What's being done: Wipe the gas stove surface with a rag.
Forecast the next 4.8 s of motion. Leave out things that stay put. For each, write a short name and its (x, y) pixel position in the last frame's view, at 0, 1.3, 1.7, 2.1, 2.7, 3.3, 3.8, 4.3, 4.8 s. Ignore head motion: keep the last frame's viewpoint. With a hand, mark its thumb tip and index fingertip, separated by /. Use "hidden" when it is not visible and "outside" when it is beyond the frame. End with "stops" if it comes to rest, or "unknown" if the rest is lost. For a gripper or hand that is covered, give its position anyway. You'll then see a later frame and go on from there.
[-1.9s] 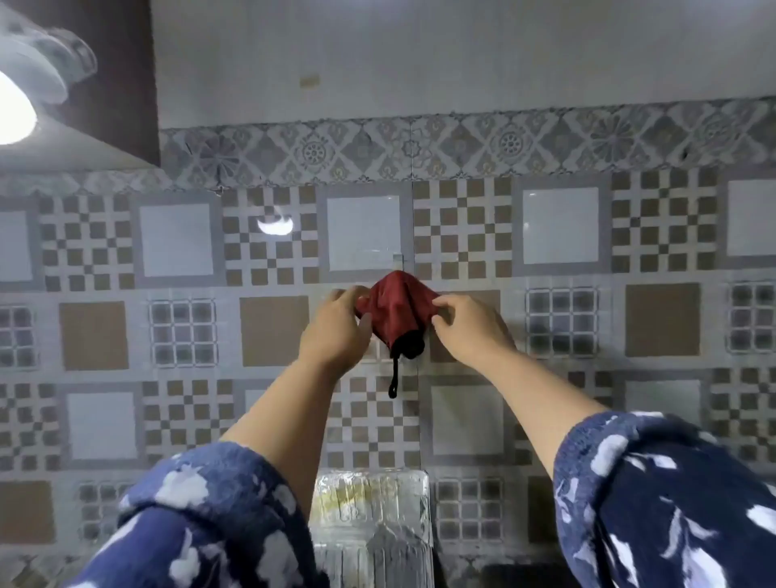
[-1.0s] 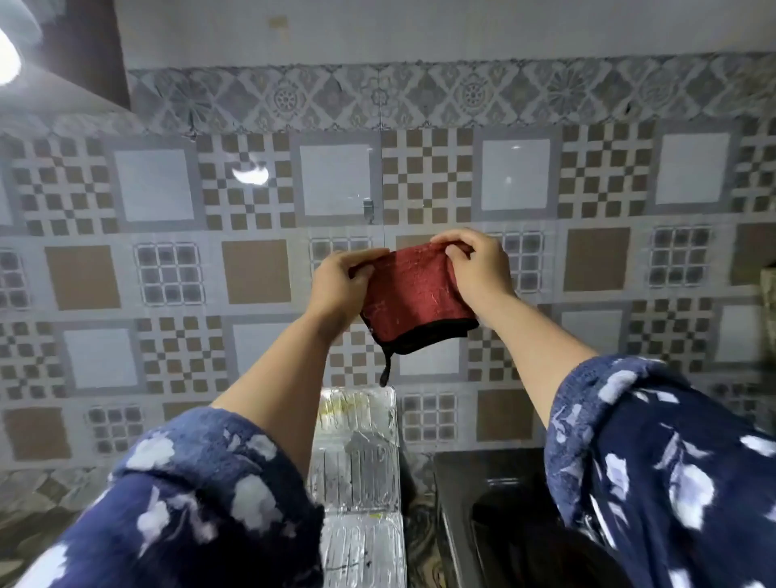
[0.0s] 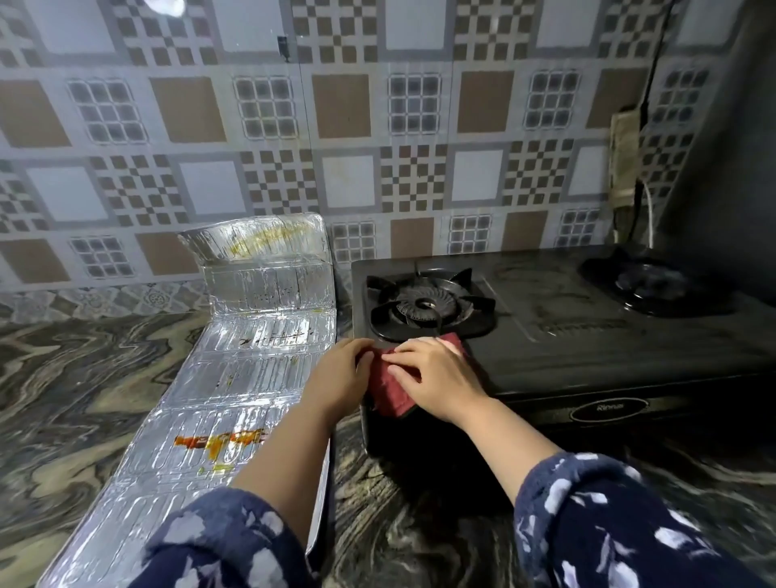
red rag with black trim: (410, 373) (533, 369) (621, 353) (582, 338) (763, 345) outside (675, 347) (628, 337) (565, 291)
left hand: (368, 351)/(372, 338) (430, 345)/(434, 344) (523, 344)/(528, 340) (530, 314)/(531, 312) (678, 331)/(664, 327) (682, 327)/(661, 329) (592, 325)/(595, 327) (556, 311)/(554, 312) (512, 267)/(518, 259)
right hand: (389, 368)/(382, 357) (484, 359)/(478, 336) (569, 338)/(569, 318) (535, 332)/(524, 310) (718, 328)/(725, 315) (728, 314)/(745, 303) (620, 328)/(625, 309) (568, 328)/(576, 303) (520, 282)/(525, 265)

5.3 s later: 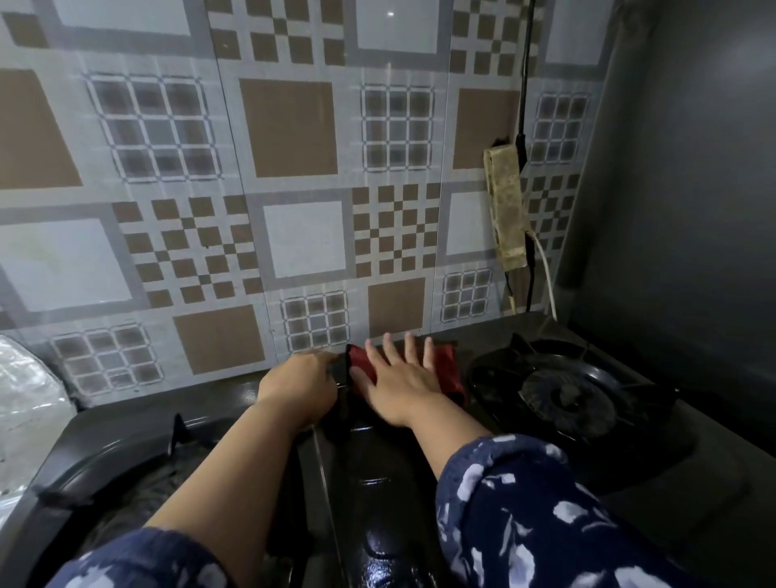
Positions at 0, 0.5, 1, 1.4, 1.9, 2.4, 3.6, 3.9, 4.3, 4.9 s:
red rag with black trim: (404, 369) (412, 347) (446, 336) (391, 369) (415, 507) (399, 490) (342, 423) (354, 440) (303, 376) (125, 422)
left hand: (326, 369)/(342, 347) (343, 358)/(350, 335) (356, 340)/(359, 320) (313, 373)/(327, 365) (310, 453)/(320, 418) (225, 525)/(247, 472) (182, 431)/(201, 422) (102, 469)/(119, 449) (73, 447)/(73, 416) (74, 457)/(77, 422)
right hand: (355, 367)/(370, 335) (373, 351)/(398, 322) (416, 334)/(447, 309) (351, 374)/(361, 346) (352, 548)/(357, 474) (328, 510)/(386, 441) (305, 436)/(292, 404) (323, 447)/(320, 399) (259, 394)/(275, 357) (94, 435)/(117, 412)

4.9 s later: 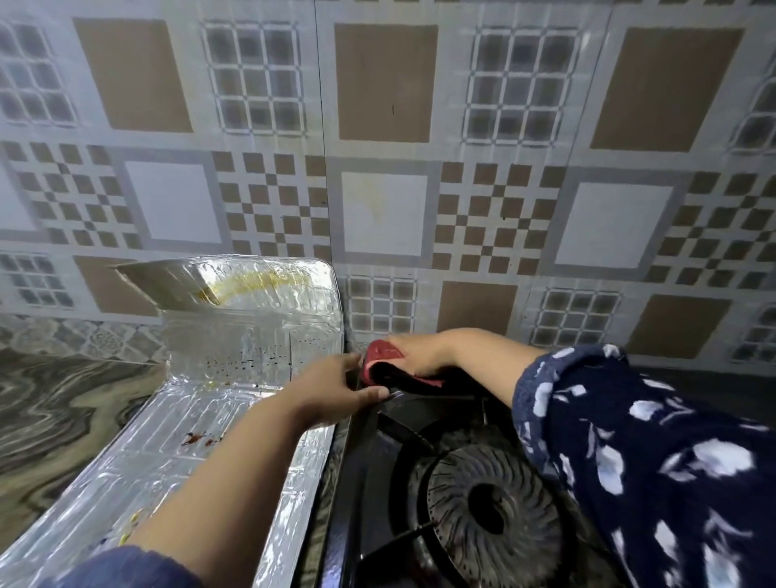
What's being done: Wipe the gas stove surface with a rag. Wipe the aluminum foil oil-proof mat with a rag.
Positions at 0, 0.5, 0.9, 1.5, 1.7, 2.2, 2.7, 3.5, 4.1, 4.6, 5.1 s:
red rag with black trim: (395, 366) (515, 367) (665, 475) outside outside outside outside outside outside outside outside
left hand: (387, 390)/(376, 356) (436, 362)/(431, 339) (537, 441)/(525, 407) outside outside outside outside outside outside outside outside
right hand: (379, 371)/(384, 354) (497, 367)/(490, 340) (643, 491)/(614, 433) outside outside outside outside outside outside outside/(58, 577) outside

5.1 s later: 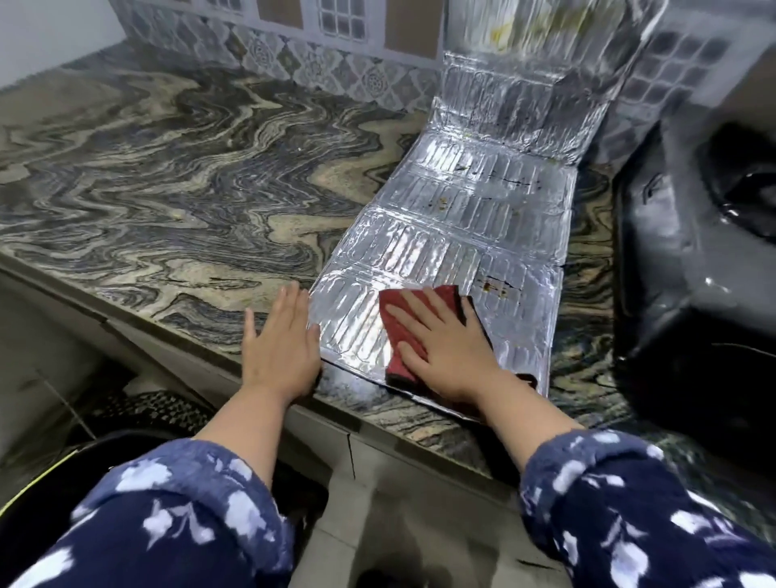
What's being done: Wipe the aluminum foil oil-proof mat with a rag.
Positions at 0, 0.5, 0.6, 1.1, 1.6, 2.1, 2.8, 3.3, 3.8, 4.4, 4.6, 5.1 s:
red rag with black trim: (427, 336) (503, 260) (497, 271) (488, 340) (499, 270) (495, 282) (445, 352) (446, 296) (423, 259) (402, 230) (436, 236) (404, 295)
aluminum foil oil-proof mat: (473, 212) (473, 212) (473, 212) (473, 212) (473, 212) (471, 217) (433, 274) (430, 267) (436, 268) (436, 268) (436, 268) (421, 287)
left hand: (313, 319)/(301, 283) (310, 318)/(300, 281) (311, 318)/(301, 282) (319, 309)/(309, 264) (392, 220)/(381, 195) (386, 233)/(373, 207) (333, 290)/(321, 256) (334, 290)/(320, 250) (333, 291)/(319, 250) (333, 287)/(319, 248) (333, 288)/(320, 249) (309, 312)/(300, 267)
right hand: (400, 341)/(388, 301) (471, 259)/(478, 231) (465, 270)/(472, 241) (455, 334)/(457, 291) (473, 256)/(486, 225) (468, 267)/(484, 239) (398, 350)/(427, 296) (425, 283)/(422, 249) (397, 255)/(396, 222) (374, 221)/(376, 200) (406, 229)/(414, 207) (370, 298)/(371, 262)

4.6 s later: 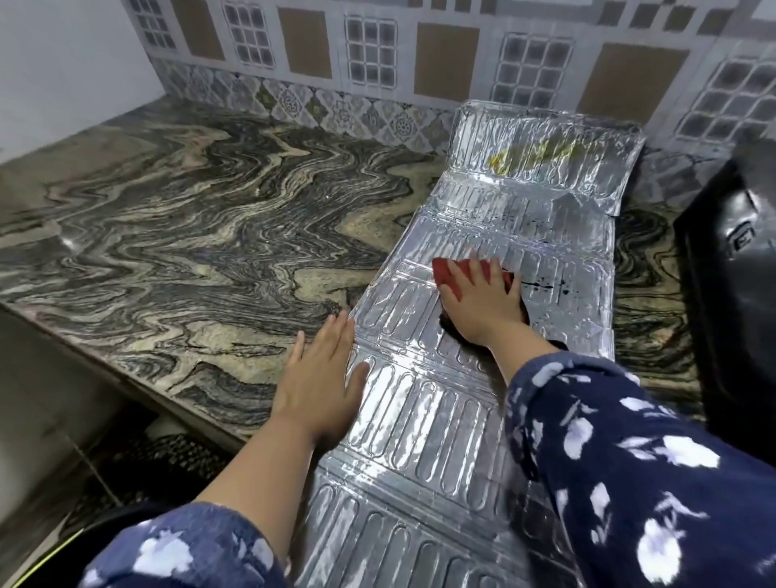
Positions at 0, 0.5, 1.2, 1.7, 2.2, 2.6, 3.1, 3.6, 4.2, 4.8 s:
red rag with black trim: (477, 291) (446, 365) (467, 306) (544, 339) (528, 311) (553, 355) (526, 368) (529, 352) (474, 370) (449, 289)
aluminum foil oil-proof mat: (479, 330) (464, 354) (468, 355) (465, 358) (463, 363) (463, 363) (462, 364) (449, 364) (413, 382) (425, 386)
left hand: (365, 357)/(351, 311) (339, 391)/(328, 332) (378, 305)/(374, 271) (380, 304)/(374, 273) (378, 306)/(370, 275) (375, 309)/(370, 276) (404, 312)/(383, 281) (396, 309)/(378, 276) (367, 311)/(359, 273) (400, 249)/(400, 223)
right hand: (443, 284)/(450, 258) (408, 370)/(407, 326) (441, 294)/(439, 268) (511, 324)/(527, 295) (492, 299)/(502, 271) (513, 347)/(530, 308) (494, 363)/(487, 325) (497, 341)/(495, 313) (437, 367)/(440, 327) (431, 291)/(412, 264)

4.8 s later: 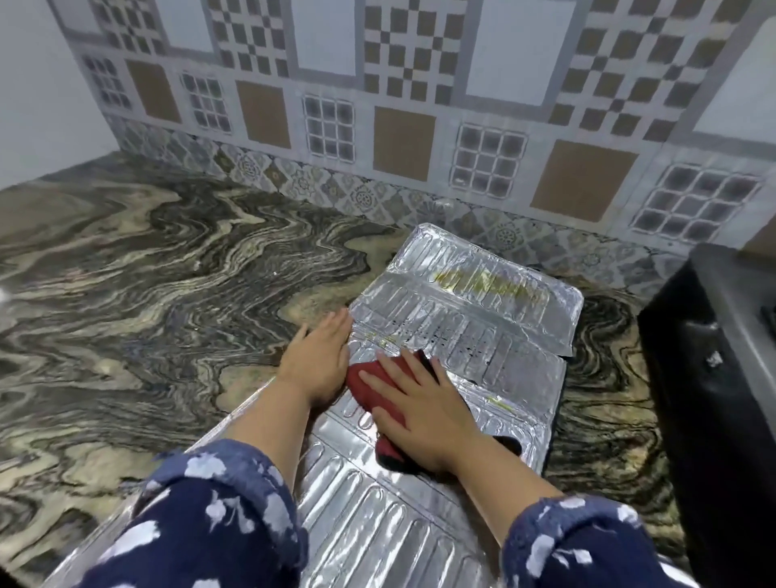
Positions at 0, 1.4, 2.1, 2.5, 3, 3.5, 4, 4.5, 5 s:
red rag with black trim: (398, 400) (415, 342) (451, 298) (448, 294) (526, 303) (484, 301) (463, 355) (513, 399) (464, 404)
aluminum foil oil-proof mat: (370, 515) (377, 505) (379, 483) (422, 426) (429, 444) (427, 430) (395, 447) (400, 449) (410, 451)
left hand: (348, 341)/(351, 310) (351, 323)/(350, 298) (366, 317)/(354, 293) (400, 279)/(400, 259) (425, 289)/(396, 261) (423, 291)/(395, 262) (383, 337)/(364, 310) (382, 345)/(361, 314) (382, 344)/(362, 314)
right hand: (375, 406)/(358, 366) (390, 341)/(376, 316) (422, 288)/(428, 266) (423, 279)/(420, 258) (500, 294)/(510, 273) (460, 286)/(469, 264) (442, 337)/(440, 313) (469, 392)/(490, 352) (420, 398)/(425, 355)

